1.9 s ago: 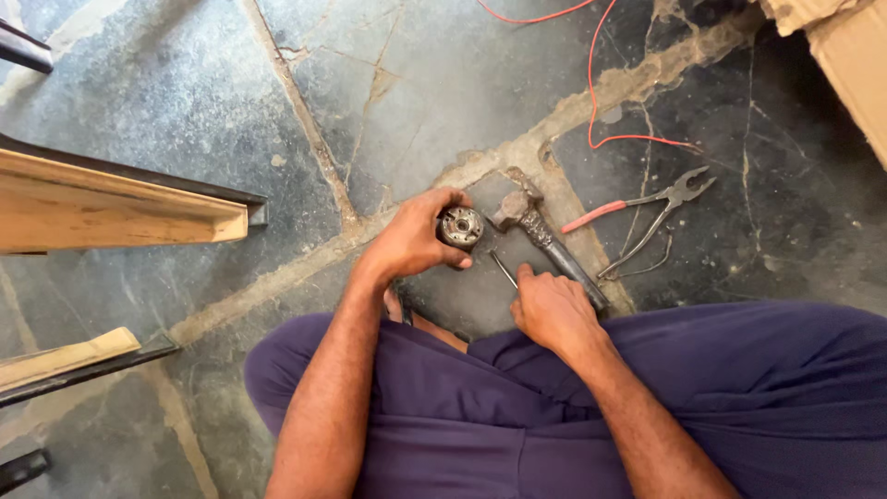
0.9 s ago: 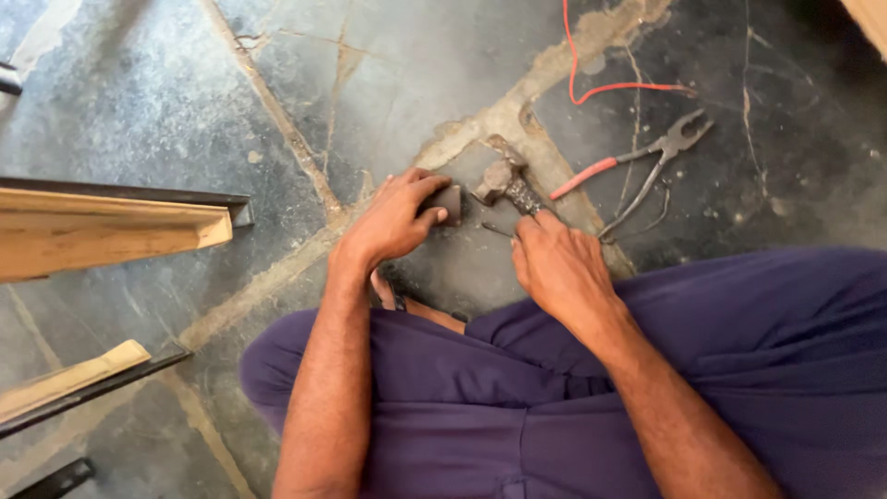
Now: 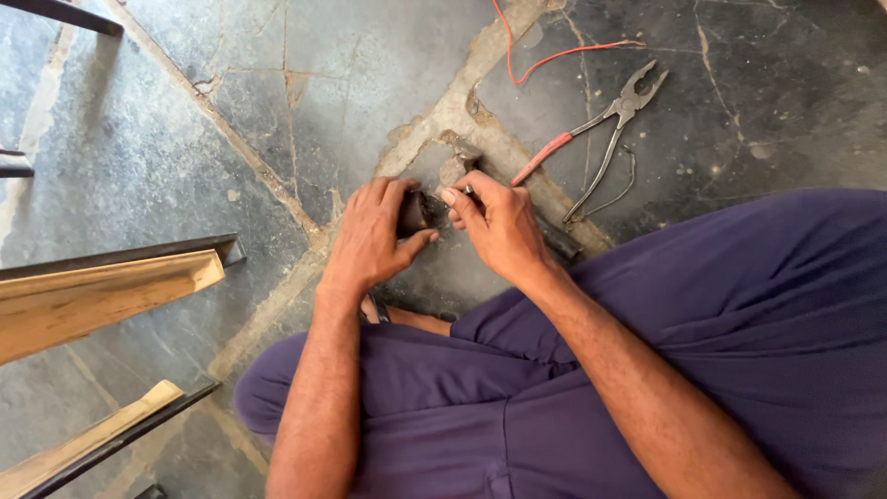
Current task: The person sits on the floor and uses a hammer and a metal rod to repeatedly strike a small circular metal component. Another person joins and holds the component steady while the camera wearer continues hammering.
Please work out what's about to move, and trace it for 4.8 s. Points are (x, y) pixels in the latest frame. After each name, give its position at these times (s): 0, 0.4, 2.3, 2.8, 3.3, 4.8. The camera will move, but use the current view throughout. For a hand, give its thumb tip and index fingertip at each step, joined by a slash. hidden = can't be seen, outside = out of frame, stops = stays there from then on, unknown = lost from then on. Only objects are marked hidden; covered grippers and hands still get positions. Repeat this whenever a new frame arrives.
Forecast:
small cylindrical metal component: (412, 213) (425, 211) hidden (453, 150) (457, 162) (444, 207)
thin metal rod: (452, 200) (447, 200) hidden hidden (490, 79) (467, 172)
left hand: (431, 235)/(413, 183) (439, 220)/(439, 199) (463, 155)/(454, 133) (462, 166)/(444, 130) (473, 181)/(443, 142) (454, 226)/(441, 179)

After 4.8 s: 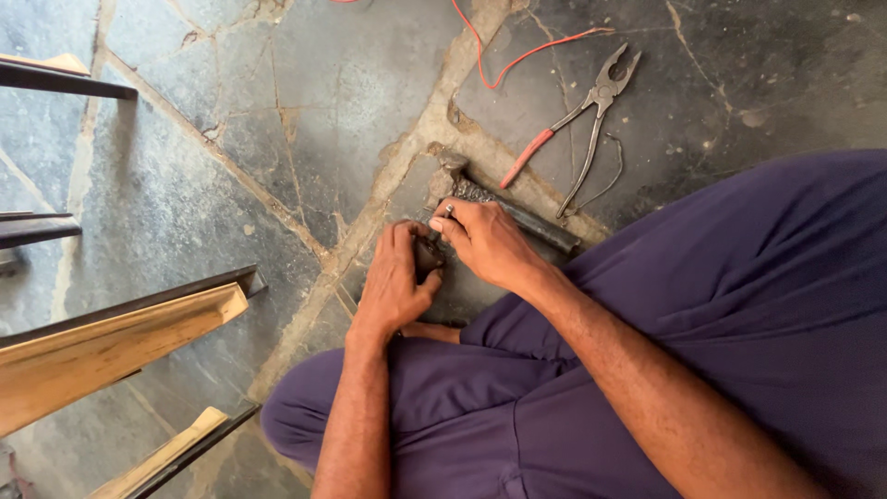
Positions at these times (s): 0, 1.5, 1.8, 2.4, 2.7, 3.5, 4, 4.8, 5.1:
thin metal rod: (442, 223) (437, 225) (442, 221) hidden hidden hidden hidden (388, 192) (355, 192)
pliers with one red handle: (582, 115) (593, 119) (585, 110) hidden hidden hidden (478, 237) (529, 145) (522, 158)
left hand: (439, 272)/(421, 230) (436, 244)/(433, 232) (439, 242)/(435, 233) (464, 250)/(460, 234) (486, 216)/(481, 205) (481, 197)/(481, 182) (477, 228)/(470, 223) (407, 218)/(398, 208) (381, 208)/(380, 205)
right hand: (434, 221)/(441, 223) (546, 144)/(608, 61) (561, 121)/(625, 57) (533, 145)/(558, 114) (488, 157)/(517, 112) (392, 262)/(377, 207) (480, 231)/(480, 147) (529, 177)/(555, 98) (505, 232)/(504, 187)

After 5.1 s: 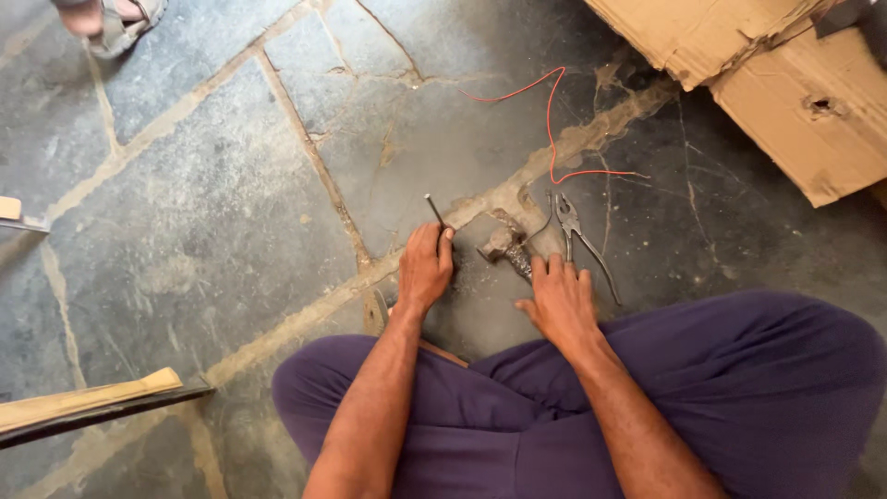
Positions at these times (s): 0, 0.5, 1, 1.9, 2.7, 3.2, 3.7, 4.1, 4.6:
thin metal rod: (435, 212) (449, 213) (446, 218) (450, 223) (463, 235) (461, 235) (462, 231) (474, 242) (489, 256)
metal-handled hammer: (527, 272) (560, 245) (567, 246) (560, 243) (556, 256) stops
left hand: (449, 231)/(446, 231) (454, 232)/(453, 218) (459, 227)/(455, 218) (457, 232)/(456, 230) (466, 245)/(465, 242) (464, 245)/(465, 243) (466, 242)/(465, 240) (515, 287)/(504, 276) (393, 199)/(374, 185)
right hand: (523, 294)/(537, 259) (551, 264)/(575, 240) (562, 274)/(574, 247) (554, 265)/(570, 238) (568, 253)/(593, 208) (601, 217)/(605, 185) (575, 254)/(581, 247) (573, 248)/(582, 234) (561, 255)/(571, 232)

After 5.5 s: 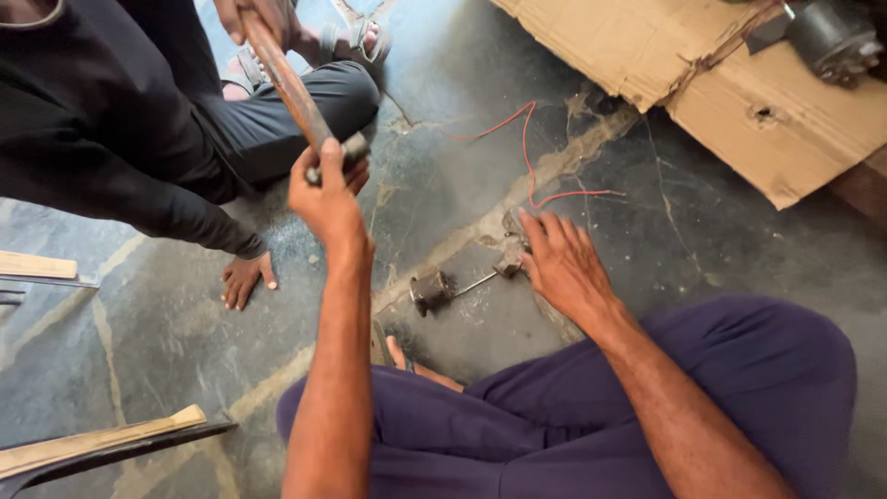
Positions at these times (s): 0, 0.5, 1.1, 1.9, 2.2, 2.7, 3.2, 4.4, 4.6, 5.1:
small cylindrical metal component: (431, 291) (431, 291) (431, 291) (431, 291) (447, 269) (461, 276) (461, 285) (458, 281) hidden hidden
thin metal rod: (475, 284) (475, 284) (475, 284) (499, 256) (504, 259) (482, 271) (479, 272) (448, 262) (454, 271) (469, 274)
wooden-handled ball-peen hammer: (294, 94) (548, 251) (600, 220) (596, 217) (596, 217) (596, 217) (596, 217) (600, 212) (580, 183) (464, 259)
left hand: (331, 145)/(326, 144) (484, 280)/(489, 256) (476, 283)/(474, 269) (460, 256)/(440, 228) (460, 292)/(446, 256) (475, 295)/(460, 255) (471, 295)/(468, 255) (463, 269)/(462, 267) (464, 275)/(461, 272) (467, 279)/(458, 279)
right hand: (524, 259)/(526, 217) (530, 262)/(529, 230) (576, 220)/(608, 212) (494, 262)/(490, 257) (495, 254)/(496, 250) (471, 263)/(476, 263) (461, 268)/(466, 267) (579, 196)/(609, 188) (572, 178)/(602, 164) (482, 289)/(494, 235)

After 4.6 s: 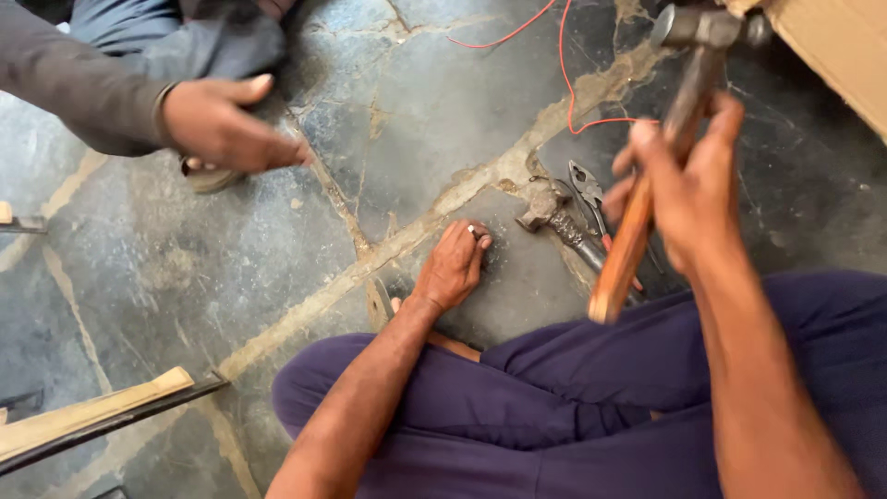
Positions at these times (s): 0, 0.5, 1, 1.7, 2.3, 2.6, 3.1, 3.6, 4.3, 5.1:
thin metal rod: (473, 231) (491, 234) (501, 232) (477, 233) (487, 239) (488, 242) (473, 239) (471, 235) (483, 239) (461, 239)
wooden-handled ball-peen hammer: (668, 150) (509, 261) (581, 280) (567, 262) (501, 277) (501, 283) (570, 271) (549, 271) (508, 278) (603, 264)
right hand: (643, 133)/(681, 112) (521, 280)/(541, 214) (568, 282)/(641, 211) (561, 251)/(584, 193) (500, 290)/(508, 220) (501, 294)/(514, 234) (550, 262)/(575, 200) (531, 279)/(551, 216) (498, 292)/(500, 235) (563, 248)/(588, 184)

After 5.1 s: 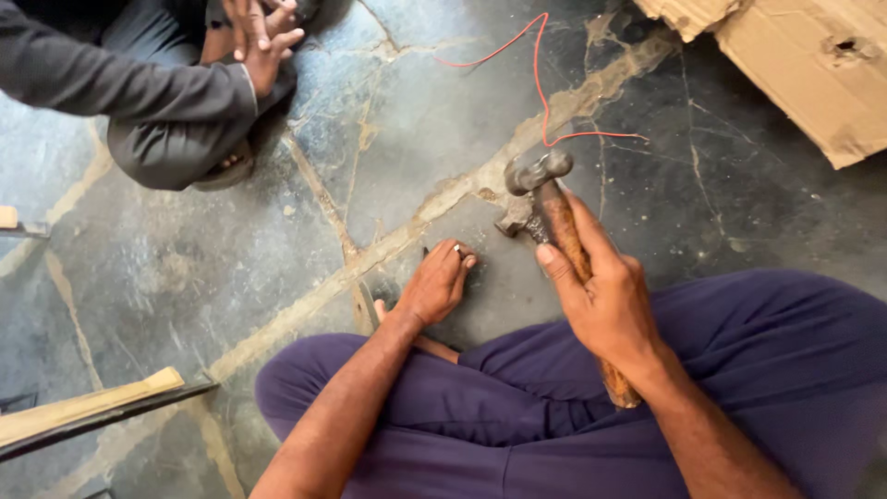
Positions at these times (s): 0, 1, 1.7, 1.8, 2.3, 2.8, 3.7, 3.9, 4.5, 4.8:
thin metal rod: (457, 251) hidden (461, 230) (458, 234) (456, 258) (447, 246) (434, 225) (432, 231) stops
wooden-handled ball-peen hammer: (577, 263) (512, 293) (594, 268) (594, 266) (591, 268) (511, 292) (590, 281) (584, 283) (571, 286) (568, 286)
left hand: (471, 261)/(471, 258) (472, 273)/(468, 265) (469, 250)/(460, 252) (466, 255)/(464, 251) (468, 274)/(464, 270) (471, 278)/(465, 272) (447, 245)/(436, 246) (446, 242)/(443, 237) (450, 243)/(448, 240) (454, 249)/(451, 244)
right hand: (547, 253)/(570, 194) (508, 308)/(521, 258) (572, 252)/(586, 212) (569, 242)/(582, 201) (564, 251)/(583, 204) (497, 307)/(510, 255) (562, 251)/(575, 212) (556, 254)/(575, 209) (545, 266)/(564, 221) (543, 267)/(558, 224)

